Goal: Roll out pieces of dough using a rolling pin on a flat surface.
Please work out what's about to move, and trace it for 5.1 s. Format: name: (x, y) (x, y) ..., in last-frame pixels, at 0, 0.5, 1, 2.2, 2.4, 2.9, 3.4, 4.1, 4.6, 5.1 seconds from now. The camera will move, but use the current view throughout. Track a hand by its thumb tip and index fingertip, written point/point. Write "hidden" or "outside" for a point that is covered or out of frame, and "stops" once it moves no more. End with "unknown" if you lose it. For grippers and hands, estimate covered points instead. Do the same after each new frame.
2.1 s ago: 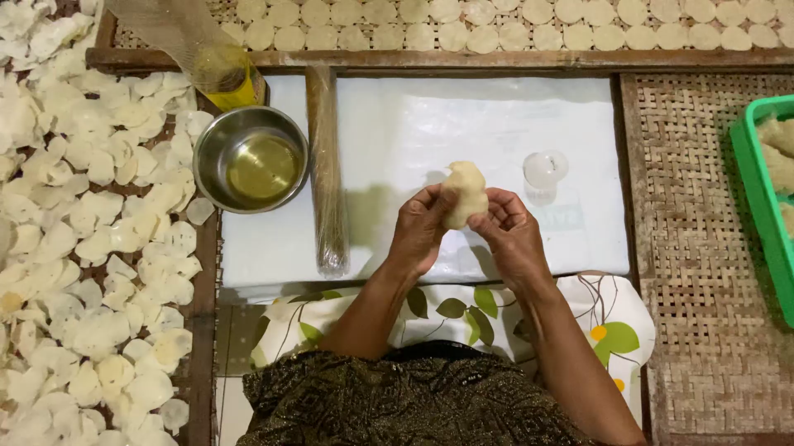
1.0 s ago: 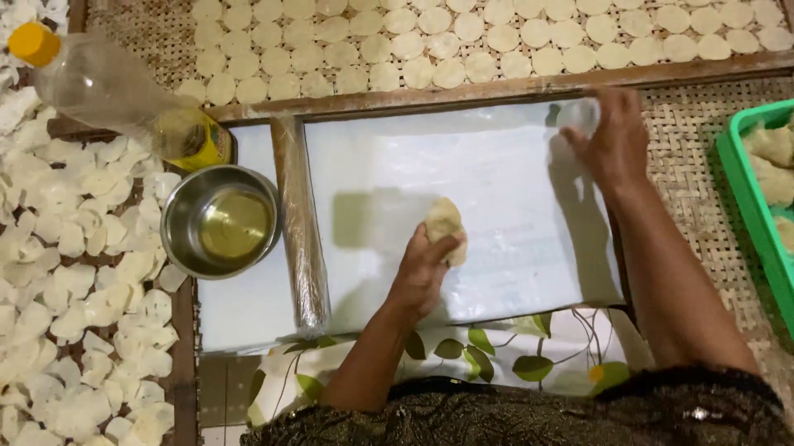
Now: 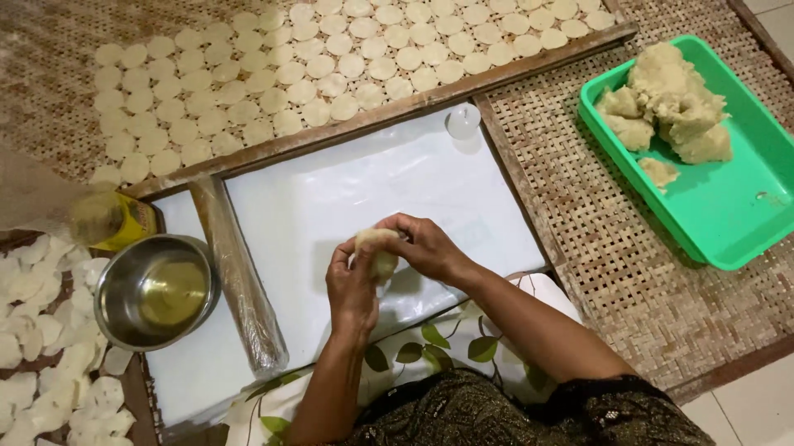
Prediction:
pale dough lump: (377, 249) (367, 266) (373, 261) (369, 245) (373, 250) (390, 247) (379, 266) (387, 268) (381, 244) (385, 245)
left hand: (367, 241)/(361, 242) (354, 265)/(365, 235) (382, 266)/(366, 236) (377, 248)/(349, 228) (384, 259)/(355, 231) (400, 265)/(367, 236) (351, 241)/(363, 250) (351, 252)/(375, 266) (368, 256)/(359, 249) (372, 265)/(365, 254)
right hand: (378, 243)/(375, 233) (659, 146)/(660, 126) (663, 183)/(686, 165) (396, 244)/(396, 237) (390, 247)/(391, 238) (394, 255)/(398, 240) (376, 288)/(385, 255) (393, 243)/(390, 263) (382, 273)/(379, 251) (387, 270)/(383, 257)

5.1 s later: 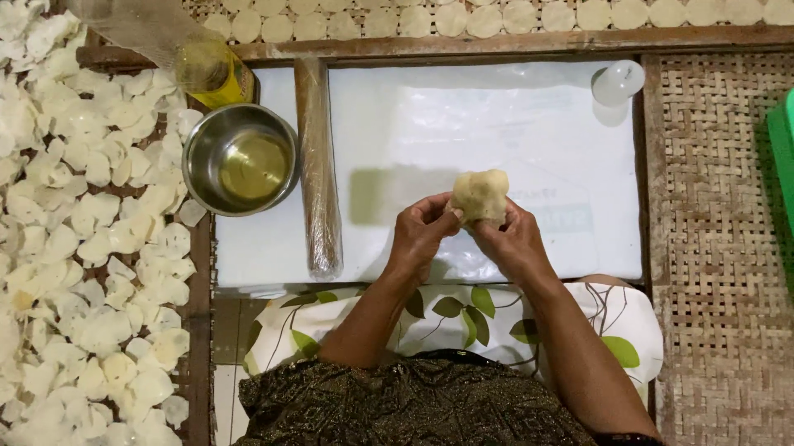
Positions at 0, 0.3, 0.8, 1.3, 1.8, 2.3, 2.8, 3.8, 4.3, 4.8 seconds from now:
pale dough lump: (480, 197) (453, 177) (469, 180) (489, 197) (464, 196) (467, 219) (467, 219) (458, 210) stops
plastic-wrapped wooden rolling pin: (319, 167) (319, 167) (319, 167) (319, 167) (319, 167) (319, 167) (319, 167) (356, 195) (483, 258) (472, 284)
left hand: (459, 213)/(452, 198) (436, 200)/(431, 189) (455, 203)/(454, 191) (477, 214)/(474, 198) (463, 176)/(462, 156) (445, 187)/(459, 200) (446, 181)/(450, 190) (359, 235)/(339, 178) (409, 316)/(440, 250) (449, 330)/(449, 265)
right hand: (472, 224)/(473, 208) (499, 202)/(508, 175) (505, 191)/(498, 187) (504, 204)/(510, 190) (485, 206)/(481, 204) (478, 197)/(467, 195) (477, 218)/(478, 191) (535, 210)/(537, 175) (497, 211)/(476, 207) (524, 244)/(501, 226)

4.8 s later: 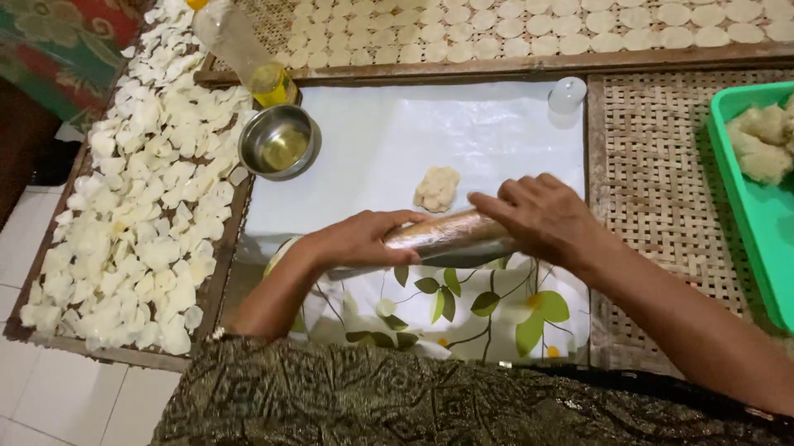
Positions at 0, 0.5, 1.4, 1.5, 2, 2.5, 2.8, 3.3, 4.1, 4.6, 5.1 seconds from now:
plastic-wrapped wooden rolling pin: (444, 234) (450, 264) (466, 189) (459, 184) (453, 179) (461, 173) (460, 168) (464, 163) (465, 171) (463, 179) (459, 194)
left hand: (419, 264)/(432, 225) (414, 287)/(427, 255) (449, 195)/(439, 174) (447, 187)/(435, 177) (434, 175)/(423, 175) (435, 156)/(430, 160) (434, 144)/(427, 154) (438, 131)/(428, 128) (435, 162)/(455, 139) (438, 189)/(447, 152) (438, 190)/(426, 186)
right hand: (495, 214)/(475, 194) (496, 277)/(477, 246) (482, 204)/(499, 179) (478, 198)/(496, 179) (488, 163)/(497, 175) (494, 136)/(507, 161) (496, 128)/(505, 149) (486, 107)/(491, 105) (487, 182)/(474, 150) (495, 206)/(490, 163) (483, 191)/(496, 183)

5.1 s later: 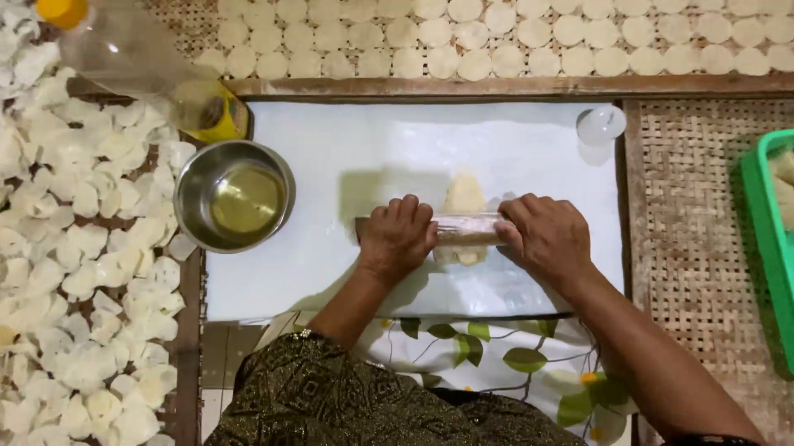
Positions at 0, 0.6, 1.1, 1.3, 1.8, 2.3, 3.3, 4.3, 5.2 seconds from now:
pale dough lump: (465, 208) (465, 208) (465, 208) (465, 208) (465, 208) (465, 208) (470, 189) (448, 252) (448, 252)
plastic-wrapped wooden rolling pin: (465, 229) (459, 224) (460, 211) (461, 204) (463, 187) (471, 164) (583, 152) (446, 271) (439, 238)
left hand: (439, 224)/(422, 217) (431, 218)/(416, 218) (426, 196)/(415, 197) (420, 189)/(414, 186) (421, 159)/(416, 170) (447, 123)/(428, 131) (466, 219)/(466, 179) (434, 250)/(411, 239) (405, 207)/(393, 214)
right hand: (496, 229)/(504, 210) (501, 206)/(500, 208) (501, 187)/(512, 202) (498, 167)/(514, 192) (505, 142)/(517, 169) (519, 115)/(521, 123) (621, 222)/(612, 177) (475, 295)/(474, 259) (477, 221)/(491, 229)

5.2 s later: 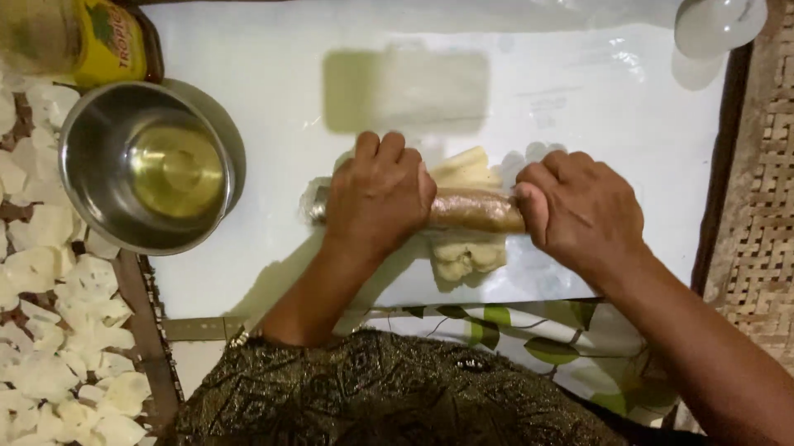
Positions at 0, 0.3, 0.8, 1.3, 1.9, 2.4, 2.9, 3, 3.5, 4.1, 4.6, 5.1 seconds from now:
plastic-wrapped wooden rolling pin: (465, 209) (461, 197) (474, 202) (469, 193) (480, 168) (497, 147) (485, 152) (489, 130) (461, 213) (444, 171) (441, 174) (453, 170)
left hand: (418, 166)/(402, 171) (421, 127)/(411, 123) (445, 215)/(429, 166) (438, 184)/(403, 173) (412, 131)/(397, 141) (392, 71)/(415, 71) (435, 119)/(439, 101) (441, 144)/(445, 101) (442, 224)/(451, 180) (404, 142)/(390, 139) (405, 134)/(389, 130) (410, 143)/(396, 137)
right hand: (522, 189)/(538, 191) (523, 144)/(531, 149) (526, 221)/(525, 178) (527, 184)/(531, 168) (560, 109)/(555, 116) (598, 20)/(612, 31) (546, 169)/(534, 123) (545, 158)/(538, 97) (512, 252)/(505, 188) (499, 165)/(516, 157) (493, 163)/(494, 137) (383, 445)/(358, 383)

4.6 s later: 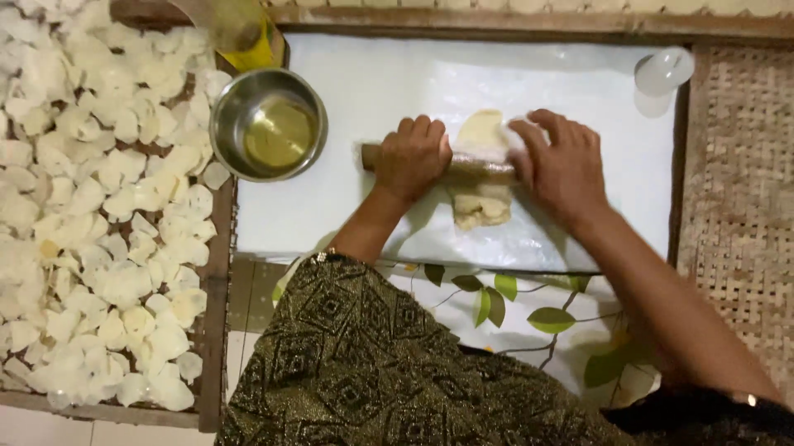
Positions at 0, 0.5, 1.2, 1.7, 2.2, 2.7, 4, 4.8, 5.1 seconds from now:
plastic-wrapped wooden rolling pin: (471, 166) (481, 166) (458, 152) (484, 139) (487, 119) (499, 110) (513, 152) (503, 117) (508, 105)
left hand: (445, 136)/(433, 135) (450, 139)/(438, 138) (441, 127)/(428, 128) (464, 121)/(445, 121) (463, 87)/(446, 92) (476, 39)/(460, 51) (476, 162)/(485, 120) (461, 83)/(450, 83) (462, 69)/(450, 70)
right hand: (513, 151)/(514, 134) (416, 338)/(395, 302) (510, 175)/(504, 145) (525, 129)/(538, 128) (540, 90)/(551, 114) (565, 40)/(566, 62) (557, 185)/(565, 132) (560, 90)/(572, 109) (564, 68)/(576, 98)

